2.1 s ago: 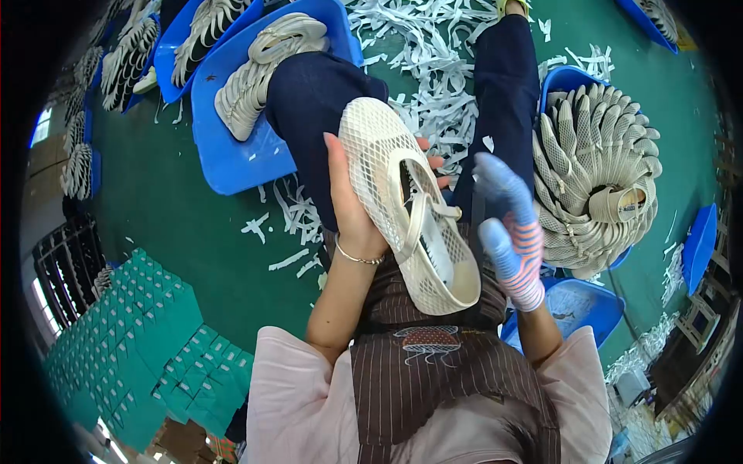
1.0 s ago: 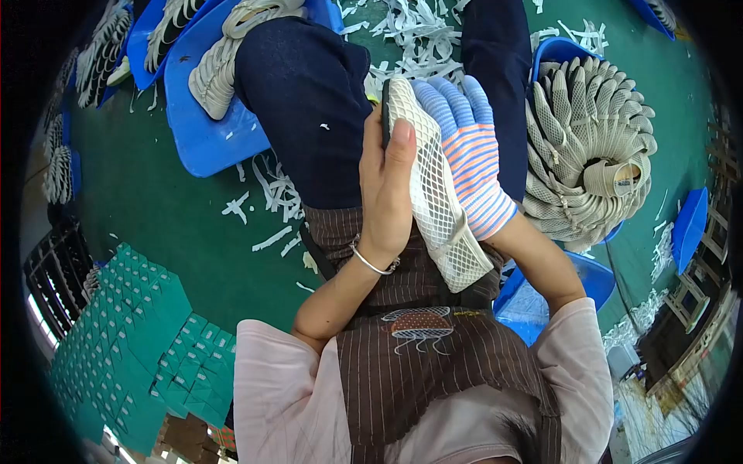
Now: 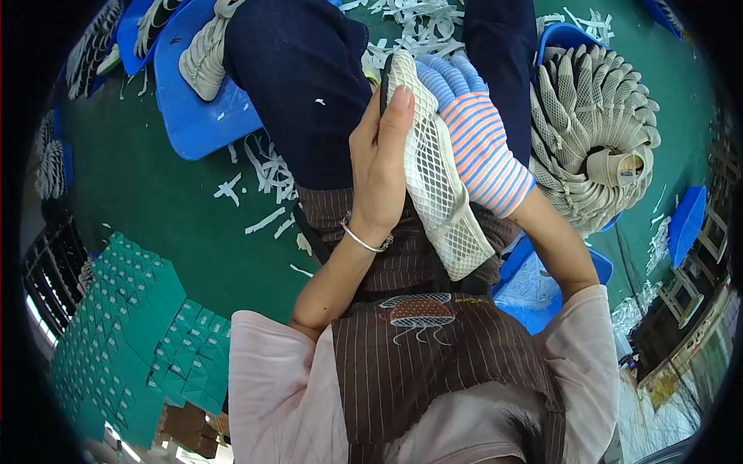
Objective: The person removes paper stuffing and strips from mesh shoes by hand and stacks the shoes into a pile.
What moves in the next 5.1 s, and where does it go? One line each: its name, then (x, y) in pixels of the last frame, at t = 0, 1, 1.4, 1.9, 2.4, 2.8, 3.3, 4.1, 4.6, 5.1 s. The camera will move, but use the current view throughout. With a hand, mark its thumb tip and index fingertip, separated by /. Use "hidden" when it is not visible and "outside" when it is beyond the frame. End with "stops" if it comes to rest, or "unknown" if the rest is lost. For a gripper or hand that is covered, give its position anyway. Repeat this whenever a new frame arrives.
cream mesh shoe with strap: (434, 168) (371, 160) (375, 144) (370, 151) (350, 143) (327, 145) (351, 137) (358, 154) (378, 166) (321, 200)
long white paper strip: hidden (421, 197) hidden hidden hidden (376, 176) (446, 204) (426, 205) (458, 183) (401, 200)
left hand: (398, 95)/(426, 95) (258, 106)/(343, 48) (268, 110)/(355, 40) (266, 117)/(340, 44) (232, 157)/(315, 41) (207, 176)/(287, 41) (234, 223)/(323, 22) (248, 146)/(342, 50) (285, 252)/(378, 22) (221, 274)/(282, 52)
right hand: (410, 128)/(407, 69) (503, 207)/(486, 167) (428, 166)/(412, 132) (423, 201)/(398, 183) (415, 192)/(398, 163) (412, 228)/(400, 196) (406, 199)/(402, 183) (419, 245)/(409, 232) (398, 208)/(404, 198) (389, 231)/(402, 219)

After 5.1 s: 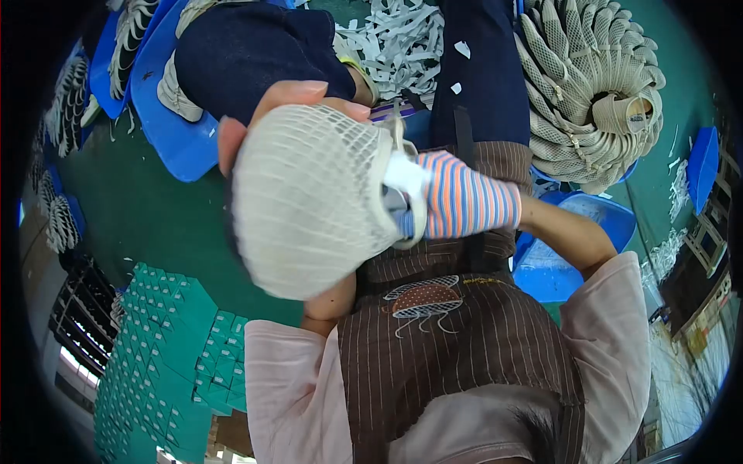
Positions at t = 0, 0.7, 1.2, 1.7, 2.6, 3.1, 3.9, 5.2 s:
cream mesh shoe with strap: (319, 195) (300, 205) (349, 155) (375, 153) (409, 151) (401, 149) (396, 150) (427, 147)
long white paper strip: (405, 176) (498, 16) stops
left hand: (227, 295)/(231, 66) (194, 301)/(140, 205) (426, 178)/(430, 167) (443, 135)/(439, 129) (430, 116)/(429, 88) (401, 106)/(387, 83) (399, 117)/(382, 77) (453, 93)/(446, 74)
right hand: (400, 210)/(410, 195) (464, 73)/(401, 88) (434, 115)/(404, 109) (440, 93)/(412, 104) (430, 86)/(410, 65) (415, 97)/(402, 64) (411, 85)/(389, 61) (443, 50)/(404, 44)

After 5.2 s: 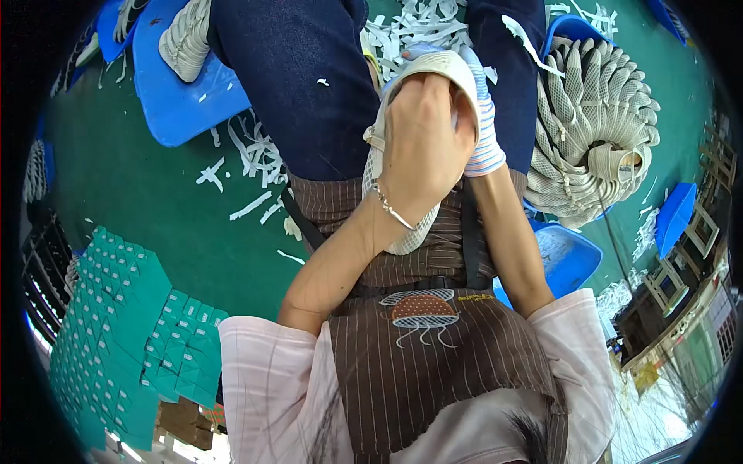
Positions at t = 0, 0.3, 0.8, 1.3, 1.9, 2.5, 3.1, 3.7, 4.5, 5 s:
cream mesh shoe with strap: (420, 151) (429, 149) (423, 153) (443, 157) (457, 155) (441, 158) (440, 160) (448, 159) (460, 162) (453, 169)
left hand: (460, 102)/(459, 82) (446, 107)/(444, 96) (445, 148)/(445, 139) (460, 127)/(459, 115) (320, 163)/(308, 151) (445, 76)/(443, 62) (443, 87)/(445, 78) (453, 67)/(434, 65) (478, 76)/(469, 75) (473, 84)/(467, 81)
right hand: (458, 59)/(419, 43) (435, 82)/(455, 40) (456, 75)/(459, 51) (470, 77)/(452, 59) (485, 72)/(455, 62) (485, 59)/(443, 44) (489, 61)/(450, 46) (491, 59)/(450, 42) (493, 61)/(461, 43) (483, 70)/(457, 52)

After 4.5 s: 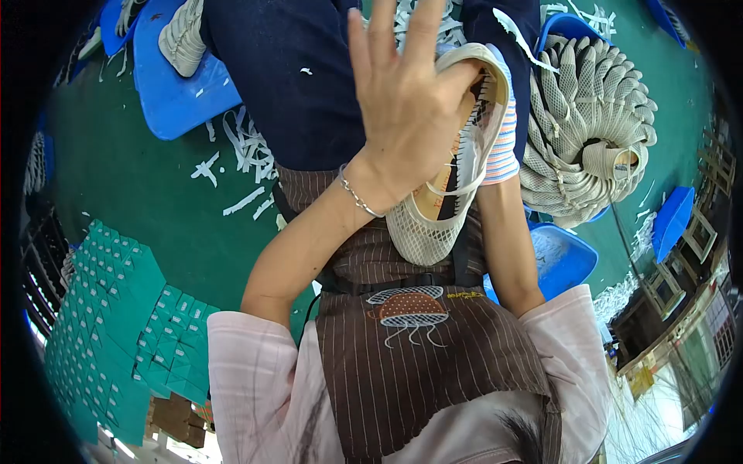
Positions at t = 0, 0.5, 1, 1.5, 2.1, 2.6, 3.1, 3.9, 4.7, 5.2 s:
cream mesh shoe with strap: (453, 160) (446, 167) (454, 168) (462, 158) (427, 163) (395, 224) (404, 215) (496, 234) (493, 233) (486, 213)
white paper lining strip: (468, 157) (463, 164) (470, 170) (472, 176) hidden hidden hidden hidden hidden hidden
left hand: (471, 73)/(461, 72) (467, 81)/(461, 79) (493, 72)/(477, 69) (283, 89)/(277, 80) (271, 147)/(281, 118) (426, 147)/(474, 177) (372, 96)/(421, 95) (428, 98)/(499, 110) (415, 111)/(462, 106) (400, 109)/(419, 72)
right hand: (488, 61)/(457, 42) (478, 69)/(452, 51) (501, 71)/(470, 46) (497, 77)/(449, 60) (393, 64)/(324, 91) (544, 78)/(516, 61) (429, 140)/(429, 103) (479, 134)/(468, 87) (463, 150)/(443, 111) (457, 143)/(439, 119)

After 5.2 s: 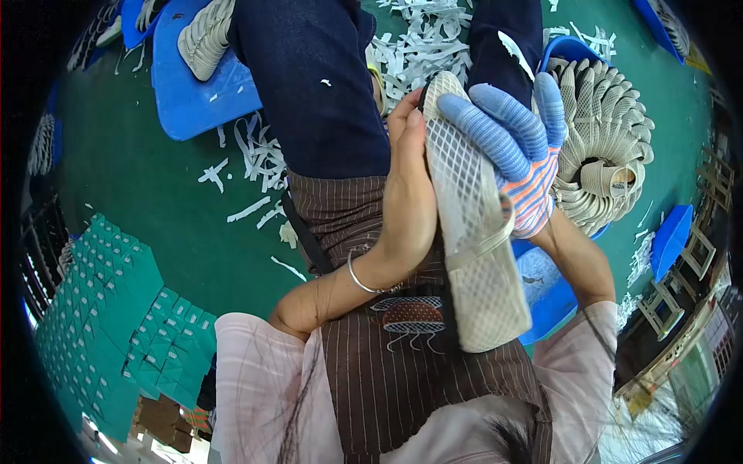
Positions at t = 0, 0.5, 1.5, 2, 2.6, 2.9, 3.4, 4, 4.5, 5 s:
cream mesh shoe with strap: (476, 215) (457, 196) (463, 201) (448, 207) (461, 210) (447, 233) (447, 244) (350, 220) (351, 212) (398, 192)
left hand: (402, 117)/(421, 88) (393, 113)/(428, 76) (416, 125)/(445, 71) (394, 97)/(425, 90) (406, 101)/(438, 81) (406, 100)/(438, 99) (400, 104)/(444, 116) (336, 102)/(360, 103) (333, 92)/(367, 93) (365, 79)/(402, 85)
right hand: (452, 152)/(435, 127) (454, 155)/(460, 111) (452, 155)/(440, 121) (445, 136)/(424, 100) (452, 124)/(459, 70) (449, 131)/(421, 94) (436, 133)/(414, 100) (364, 90)/(358, 80) (354, 165)/(340, 130) (391, 154)/(396, 126)

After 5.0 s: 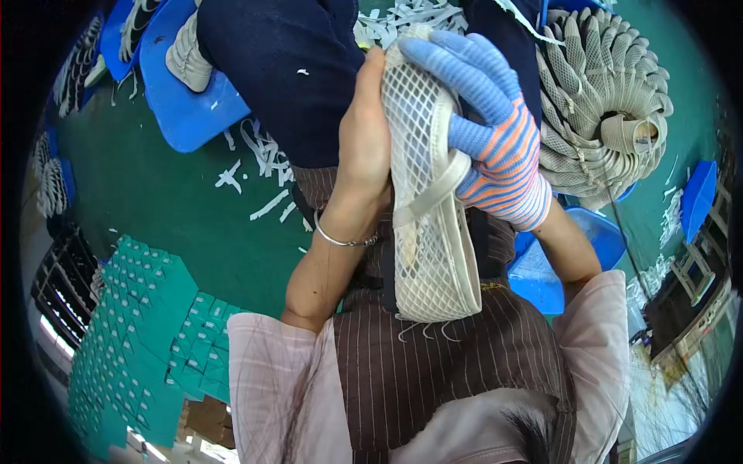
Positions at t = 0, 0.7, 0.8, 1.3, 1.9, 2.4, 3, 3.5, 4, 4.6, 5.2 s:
cream mesh shoe with strap: (427, 186) (466, 176) (456, 167) (459, 163) (446, 157) (375, 149) (363, 157) (305, 142) (667, 145) (615, 137) (661, 195)
long white paper strip: (525, 22) (525, 22) (525, 22) (525, 22) (525, 22) (525, 22) (524, 25) (433, 34) hidden hidden hidden
nested bunch of cream mesh shoes: (629, 135) (629, 135) (629, 135) (629, 135) (629, 135) (629, 135) (629, 135) (629, 135) (629, 135) (585, 131) (638, 173)
left hand: (368, 65)/(411, 64) (410, 68)/(445, 59) (406, 72)/(441, 62) (403, 55)/(427, 53) (390, 55)/(434, 53) (395, 55)/(464, 46) (321, 53)/(400, 45) (252, 78)/(301, 58) (419, 433)/(599, 304) (428, 461)/(577, 412) (175, 99)/(166, 73)
right hand: (413, 145)/(413, 113) (484, 171)/(485, 148) (461, 174)/(459, 146) (460, 194)/(460, 176) (470, 240)/(463, 224) (549, 180)/(526, 139) (481, 33)/(487, 8) (360, 94)/(350, 85) (654, 157)/(659, 155) (594, 141)/(591, 138) (630, 188)/(633, 181)

